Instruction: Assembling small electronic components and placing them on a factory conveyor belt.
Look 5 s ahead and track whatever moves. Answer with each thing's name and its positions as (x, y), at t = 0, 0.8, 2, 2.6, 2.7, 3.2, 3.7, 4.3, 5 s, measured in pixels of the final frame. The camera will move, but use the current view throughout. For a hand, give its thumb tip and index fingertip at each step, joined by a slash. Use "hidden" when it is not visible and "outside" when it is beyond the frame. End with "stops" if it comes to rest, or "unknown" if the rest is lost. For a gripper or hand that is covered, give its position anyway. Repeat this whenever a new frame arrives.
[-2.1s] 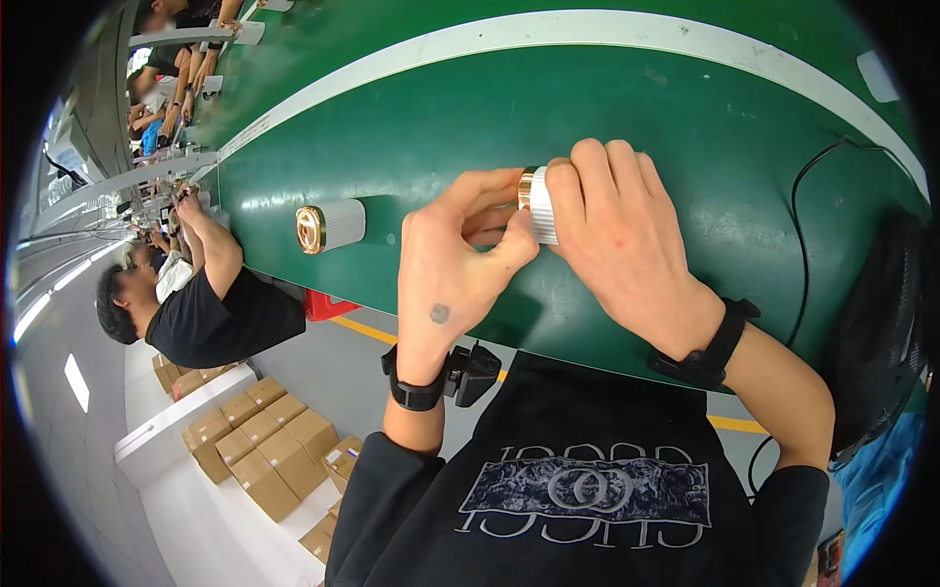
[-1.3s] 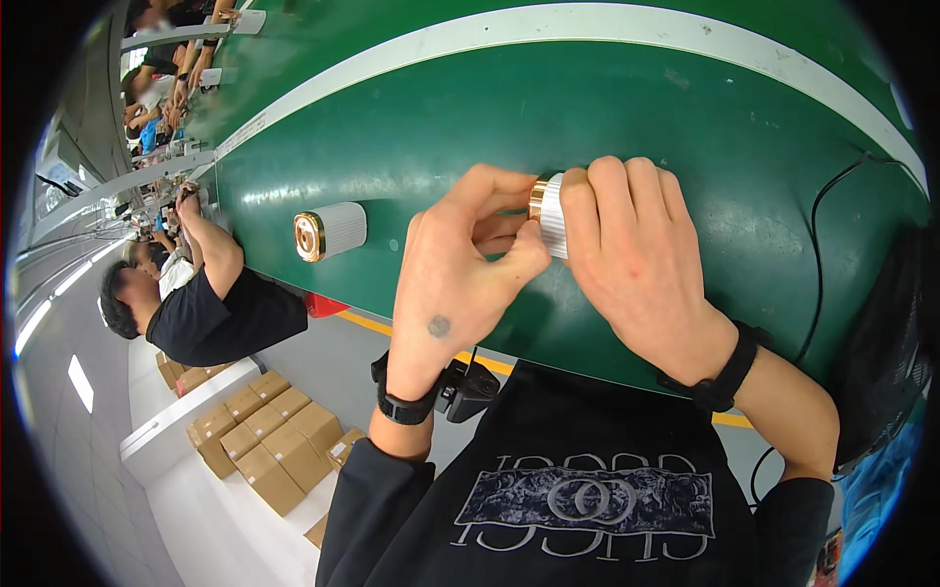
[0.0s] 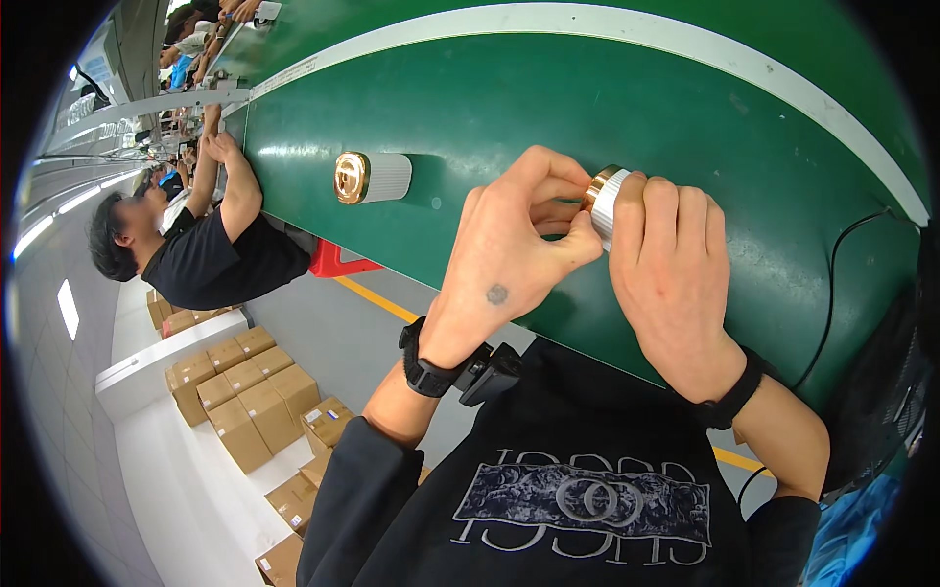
white ribbed device with gold lid: (611, 205) (531, 168) (505, 141) (510, 119) (503, 130) (479, 127) (479, 127) (491, 116) (509, 128)
left hand: (578, 222)/(575, 183) (535, 192)/(477, 114) (495, 183)/(460, 150) (507, 178)/(469, 141) (504, 182)/(466, 148) (481, 174)/(448, 146) (474, 179)/(451, 154) (486, 176)/(474, 155) (508, 176)/(500, 172)
right hand: (644, 224)/(638, 180) (567, 221)/(599, 137) (551, 183)/(549, 135) (546, 171)/(547, 130) (539, 176)/(540, 137) (533, 172)/(533, 140) unknown

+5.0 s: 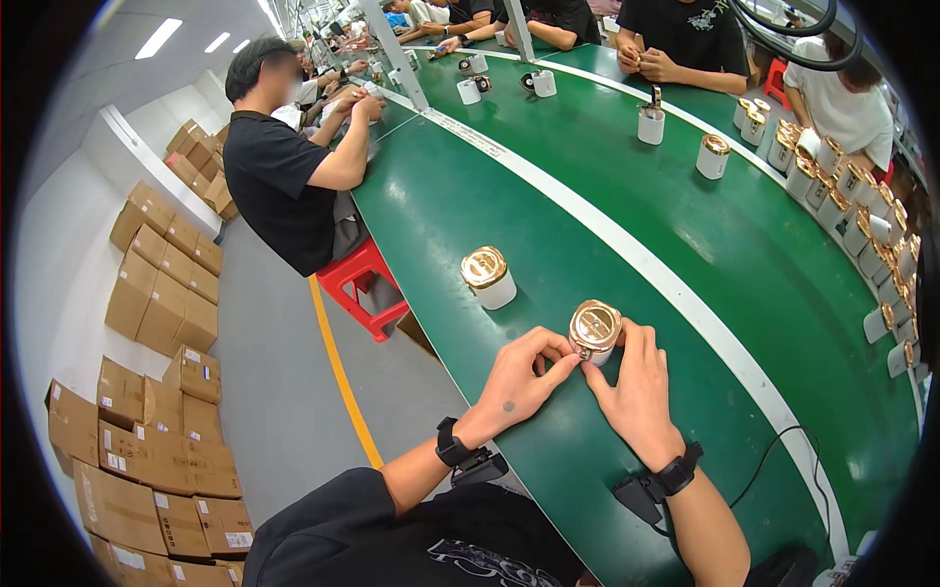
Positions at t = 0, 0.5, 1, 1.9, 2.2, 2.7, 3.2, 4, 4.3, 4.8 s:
white ribbed device with gold lid: (595, 332) (595, 333) (596, 332) (594, 330) (594, 331) (587, 332) (586, 315) stops
left hand: (572, 360)/(567, 353) (572, 360)/(567, 353) (574, 360)/(568, 353) (570, 356)/(567, 349) (571, 357)/(569, 353) (575, 376)/(571, 378) (583, 383)/(594, 369) (509, 325)/(501, 280) (515, 327)/(511, 287) (497, 314)/(499, 287)
right hand: (591, 366)/(618, 323) (591, 371)/(618, 326) (592, 369)/(619, 323) (591, 370)/(620, 322) (593, 370)/(621, 322) (591, 373)/(613, 323) (592, 367)/(614, 343) (551, 350)/(567, 338) (560, 355)/(574, 342) (699, 290)/(720, 278)

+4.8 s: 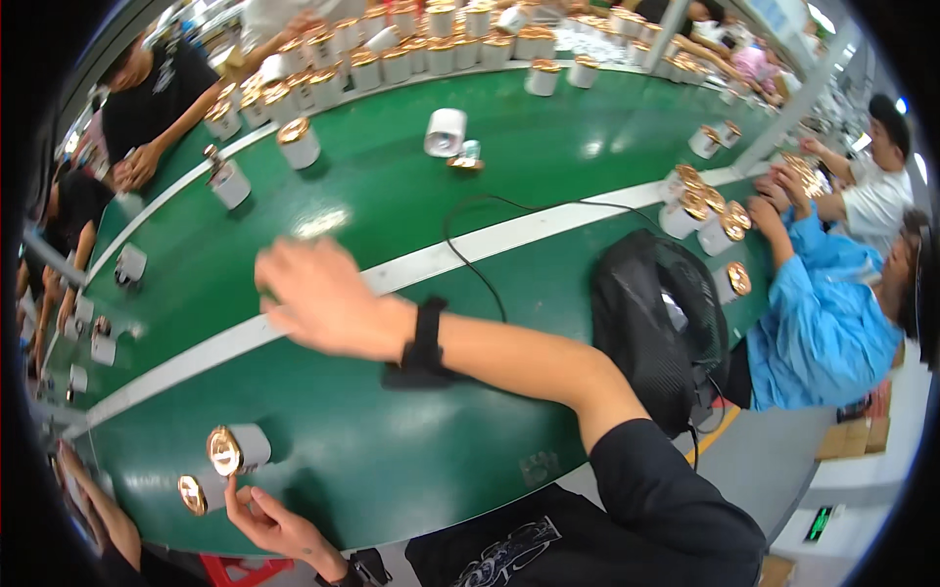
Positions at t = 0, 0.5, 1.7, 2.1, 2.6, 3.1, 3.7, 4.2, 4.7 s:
white ribbed device housing: (445, 132) (455, 124) (341, 450) (347, 446) (346, 445) (349, 441) (356, 449) (350, 432) (373, 443)
gold lid with control panel: (466, 161) hidden (420, 419) (432, 441) (426, 392) (409, 402) (409, 398) (421, 434) (412, 384)
left hand: (250, 494)/(228, 481) (251, 481)/(236, 467) (381, 461)/(322, 437) (374, 463)/(323, 435) (380, 453)/(316, 436) (382, 462)/(324, 425) (399, 458)/(348, 437) (382, 457)/(367, 444) (384, 448)/(371, 444)
right hand: (279, 306)/(277, 278) (436, 147)/(456, 140) (421, 449)/(375, 402) (449, 454)/(403, 446) (438, 402)/(396, 405) (399, 434)/(372, 387) (401, 449)/(390, 416) (427, 494)/(398, 462) (406, 451)/(376, 399)

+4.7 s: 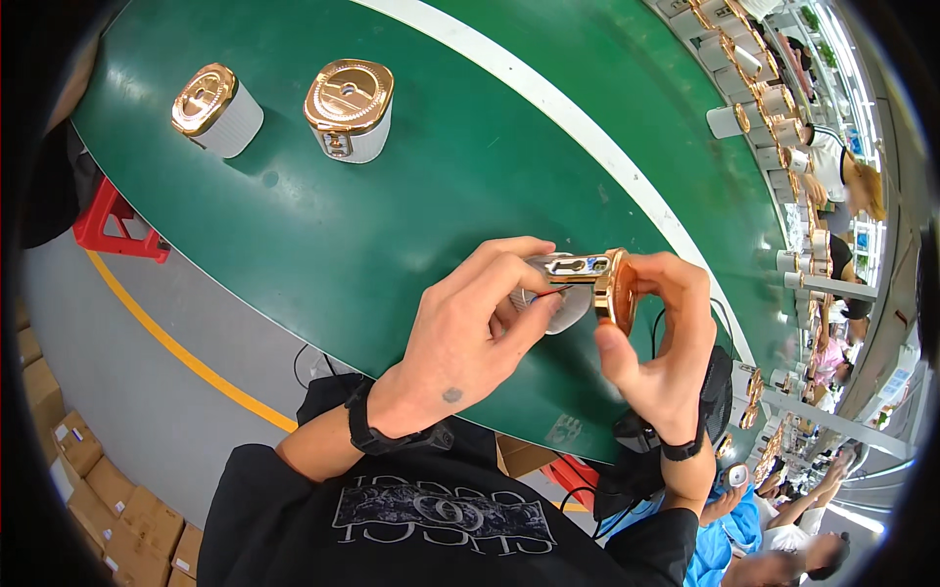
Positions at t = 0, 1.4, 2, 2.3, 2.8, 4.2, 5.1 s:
white ribbed device housing: (560, 299) (556, 294) (545, 286) (549, 287) (548, 290) (554, 296) (571, 314)
gold lid with control panel: (614, 289) (611, 276) (607, 276) (610, 270) (615, 283) (618, 283) (621, 307)
left hand: (536, 306)/(539, 293) (541, 324)/(539, 288) (546, 325)/(541, 287) (552, 327)/(547, 287) (552, 327)/(542, 291) (551, 338)/(553, 303) (565, 356)/(556, 260)
right hand: (579, 338)/(625, 281) (577, 318)/(622, 252) (591, 316)/(632, 251) (592, 310)/(633, 249) (579, 323)/(629, 284) (586, 319)/(635, 260) (588, 351)/(646, 283)

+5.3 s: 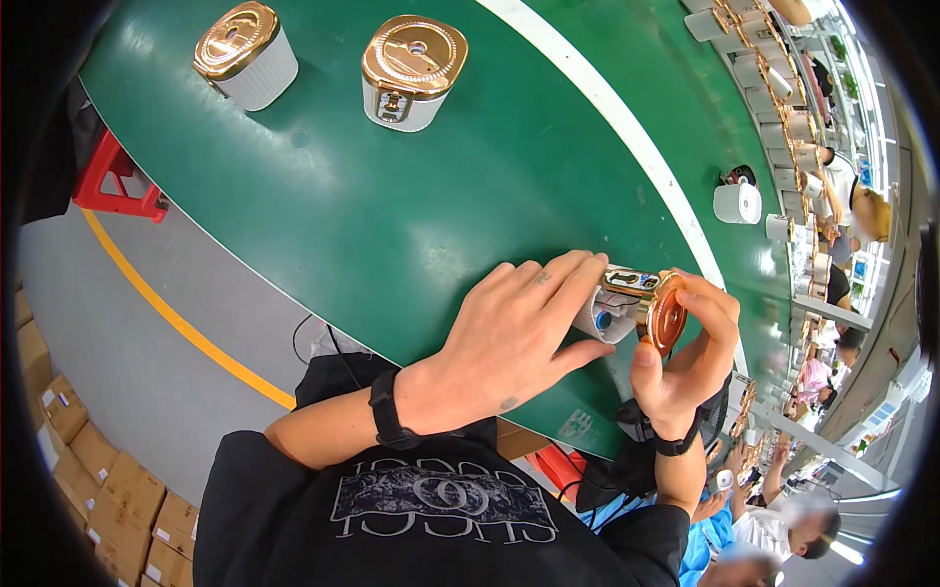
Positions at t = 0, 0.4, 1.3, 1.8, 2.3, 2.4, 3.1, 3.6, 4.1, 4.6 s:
white ribbed device housing: (605, 311) (601, 307) (605, 308) (598, 300) (588, 295) (590, 297) (605, 303) (603, 301) (596, 292) (581, 295)
gold lid with control panel: (664, 313) (654, 307) (657, 303) (649, 287) (634, 279) (636, 280) (660, 295) (658, 296) (637, 280) (623, 290)
left hand: (591, 348)/(598, 258) (586, 344)/(594, 250) (588, 342)/(600, 244) (583, 337)/(589, 235) (580, 334)/(576, 230) (583, 336)/(577, 230) (587, 343)/(585, 238) (583, 341)/(590, 238) (586, 330)/(591, 230) (576, 328)/(597, 239)
right hand: (625, 347)/(683, 290) (617, 347)/(673, 288) (616, 337)/(672, 283) (613, 324)/(662, 268) (605, 321)/(649, 260) (607, 321)/(650, 260) (622, 329)/(672, 273) (621, 330)/(672, 275) (607, 315)/(647, 259) (604, 330)/(640, 276)

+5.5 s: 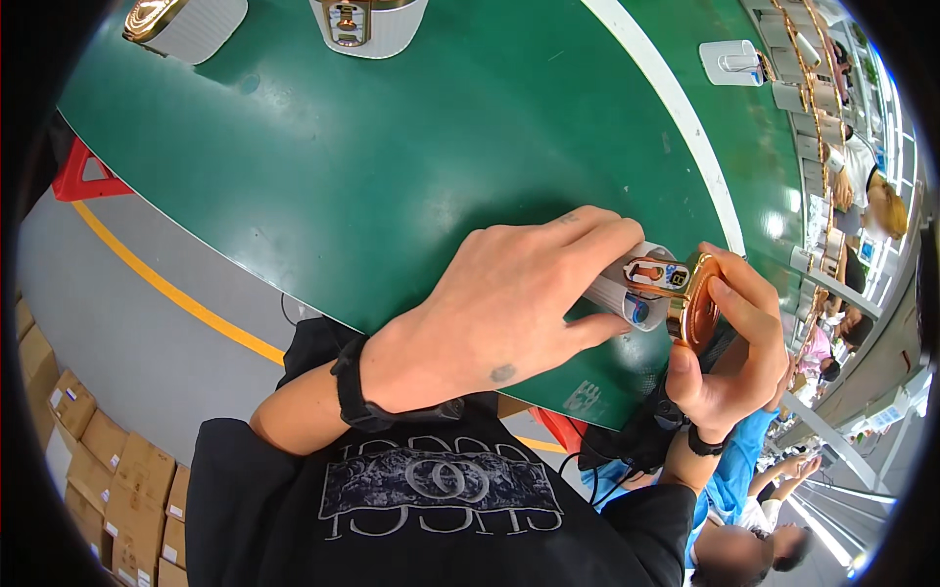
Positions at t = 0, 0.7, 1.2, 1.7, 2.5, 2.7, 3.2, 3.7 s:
white ribbed device housing: (627, 289) (627, 287) (624, 285) (632, 282) (627, 281) (659, 263) (735, 126) (794, 77)
gold lid with control panel: (696, 301) (698, 299) (692, 298) (698, 300) (681, 292) (709, 268) (773, 113) (815, 83)
left hand: (602, 324)/(627, 240) (606, 315)/(642, 234) (601, 313)/(639, 233) (602, 309)/(639, 235) (606, 309)/(641, 234) (642, 284)/(654, 218) (726, 168)/(717, 142) (782, 98)/(780, 84)
right hand: (657, 338)/(713, 278) (661, 335)/(715, 282) (654, 331)/(711, 282) (656, 335)/(715, 286) (645, 328)/(700, 274) (678, 307)/(731, 244) (786, 148)/(793, 118) (816, 93)/(819, 75)

